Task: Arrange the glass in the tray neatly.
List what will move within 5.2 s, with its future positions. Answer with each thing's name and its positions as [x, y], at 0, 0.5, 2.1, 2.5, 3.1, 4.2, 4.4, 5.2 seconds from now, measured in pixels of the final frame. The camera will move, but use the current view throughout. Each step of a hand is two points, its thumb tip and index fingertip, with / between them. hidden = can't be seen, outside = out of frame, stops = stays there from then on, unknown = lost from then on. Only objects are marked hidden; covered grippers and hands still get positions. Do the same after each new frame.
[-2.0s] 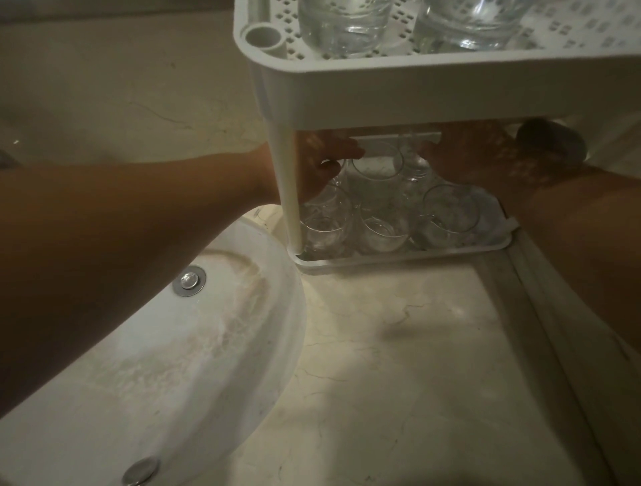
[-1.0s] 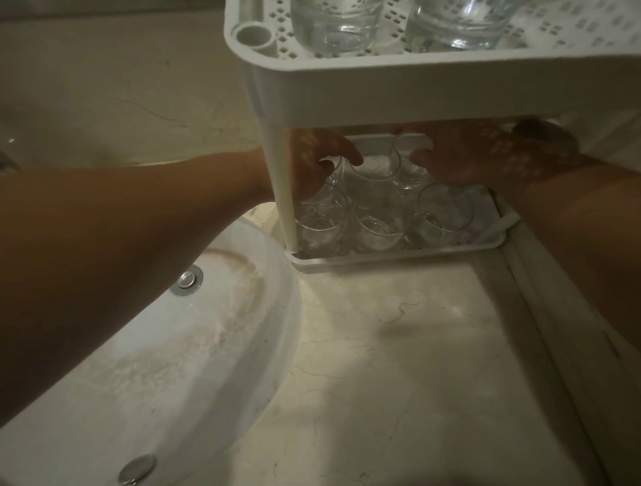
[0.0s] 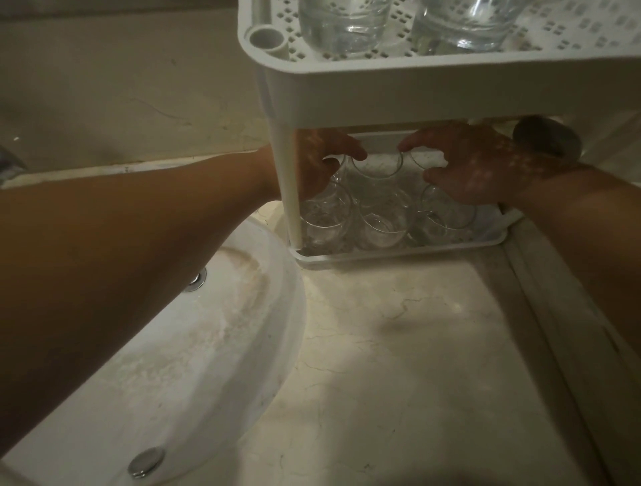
clear drinking glass: [345, 23] [345, 23] [345, 23] [345, 23] [345, 23] [345, 23] [345, 23] outside
clear drinking glass: [467, 23] [467, 23] [467, 23] [467, 23] [467, 23] [467, 23] [467, 23] [441, 19]
left hand: [331, 157]/[361, 151] [332, 158]/[358, 133] [339, 167]/[358, 134] unknown
right hand: [419, 175]/[396, 144] [378, 176]/[392, 133] [347, 173]/[376, 146] [405, 119]/[402, 140] [404, 154]/[408, 136] [345, 277]/[402, 136] [356, 226]/outside outside

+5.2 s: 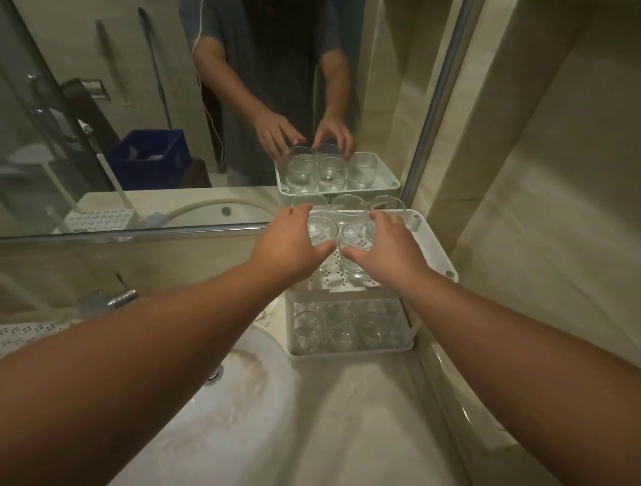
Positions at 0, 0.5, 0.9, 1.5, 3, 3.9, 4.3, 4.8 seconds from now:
clear drinking glass: [317, 243] [323, 251] [321, 250] [322, 249] [316, 263] stops
clear drinking glass: [358, 248] [370, 254] [393, 256] [422, 261] [432, 265] [425, 260] stops
clear drinking glass: [387, 212] [387, 212] [387, 212] [387, 212] [387, 212] [384, 220] [388, 221] [403, 216]
left hand: [334, 239]/[308, 199] [347, 244]/[320, 212] [346, 248]/[324, 213] [345, 250]/[329, 214] [329, 272]/[331, 236] [322, 274]/[332, 238] stops
right hand: [339, 248]/[370, 210] [356, 251]/[375, 219] [382, 254]/[396, 221] [408, 260]/[416, 229] [410, 266]/[422, 235] [372, 221]/[369, 182] [378, 225]/[371, 197] [394, 220]/[386, 196]

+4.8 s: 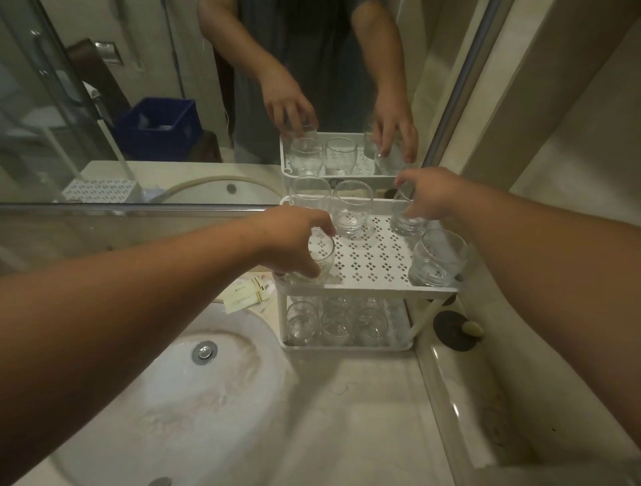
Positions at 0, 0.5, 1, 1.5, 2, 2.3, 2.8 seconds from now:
clear drinking glass: [353, 208] [353, 208] [351, 214] [362, 224] [373, 236] stops
left hand: [314, 270]/[333, 231] [316, 272]/[334, 231] [315, 272]/[334, 230] [313, 275]/[333, 230] [334, 258]/[334, 214] [307, 194]/[298, 161] [329, 207]/[315, 168]
right hand: [402, 212]/[396, 184] [345, 217]/[338, 163] [334, 211]/[342, 178] [351, 226]/[352, 191] [364, 242]/[359, 202] stops

